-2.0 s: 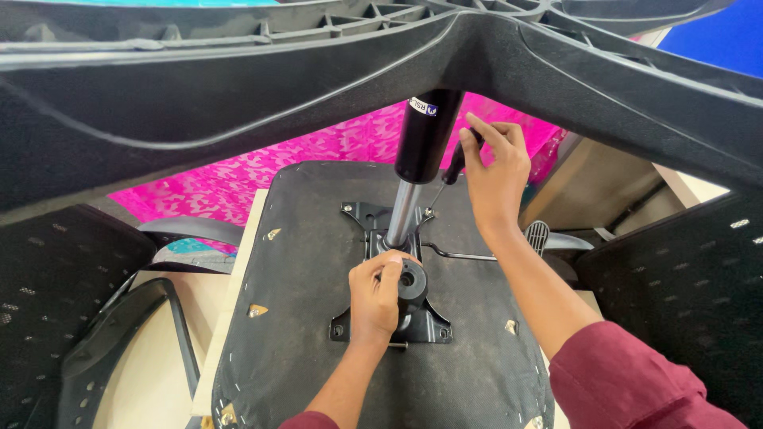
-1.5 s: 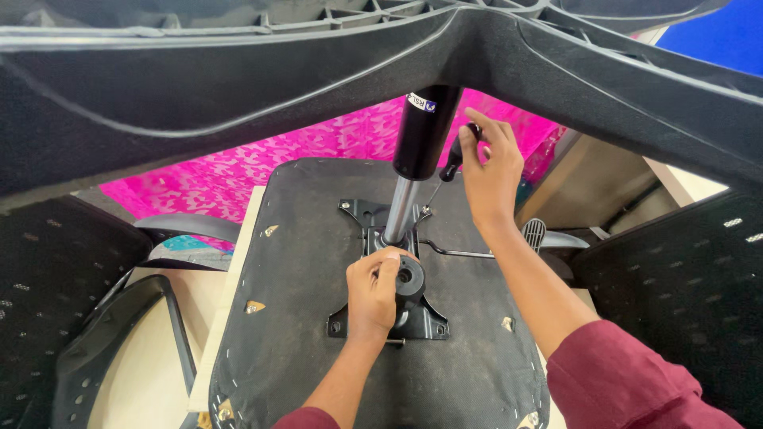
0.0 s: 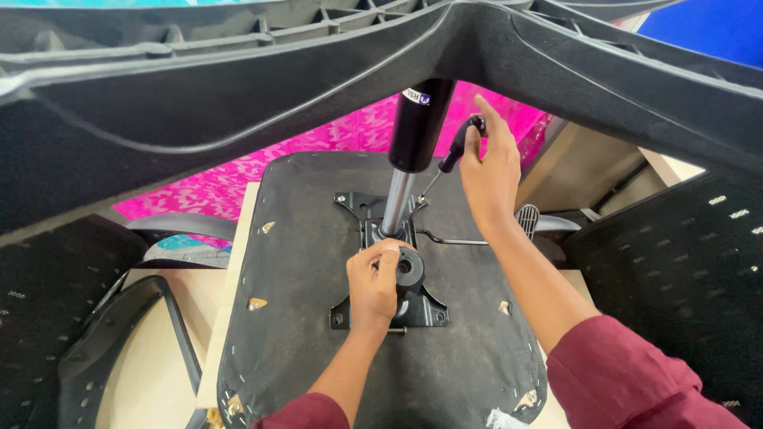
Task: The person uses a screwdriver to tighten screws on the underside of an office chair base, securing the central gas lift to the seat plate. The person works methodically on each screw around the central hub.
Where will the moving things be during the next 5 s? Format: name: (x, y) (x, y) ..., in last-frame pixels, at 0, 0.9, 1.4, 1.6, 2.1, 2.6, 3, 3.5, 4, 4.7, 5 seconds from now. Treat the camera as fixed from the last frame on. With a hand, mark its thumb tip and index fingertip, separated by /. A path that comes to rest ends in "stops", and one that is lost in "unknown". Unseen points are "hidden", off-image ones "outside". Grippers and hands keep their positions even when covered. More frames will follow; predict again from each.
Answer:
right hand: (471, 128)/(480, 95) (472, 134)/(480, 112) (470, 129)/(476, 103) (468, 123)/(476, 100) (462, 128)/(473, 108) (462, 129)/(473, 108) (461, 128)/(471, 106) (465, 127)/(477, 108) (458, 132)/(469, 113) (469, 118)/(472, 94) (471, 121)/(481, 91)

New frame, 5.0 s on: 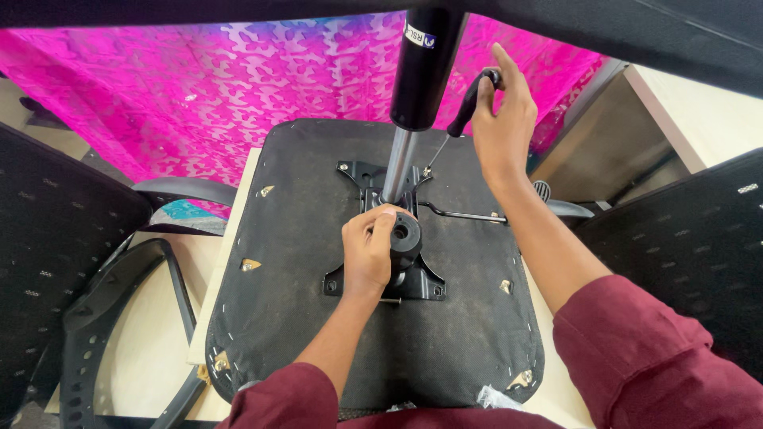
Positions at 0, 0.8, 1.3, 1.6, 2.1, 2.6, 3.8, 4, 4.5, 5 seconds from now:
right hand: (481, 76)/(494, 42) (484, 83)/(501, 44) (488, 73)/(495, 43) (481, 82)/(491, 59) (484, 86)/(496, 56) (489, 73)/(498, 47) (487, 77)/(497, 45) (474, 88)/(488, 66) (474, 79)/(481, 56) (484, 75)/(494, 44)

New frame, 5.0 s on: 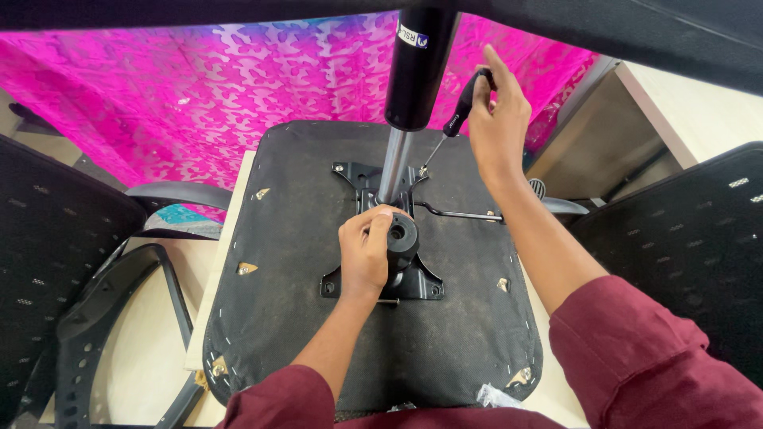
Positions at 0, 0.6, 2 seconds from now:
right hand: (477, 76)/(486, 45) (470, 78)/(486, 55) (465, 86)/(478, 67)

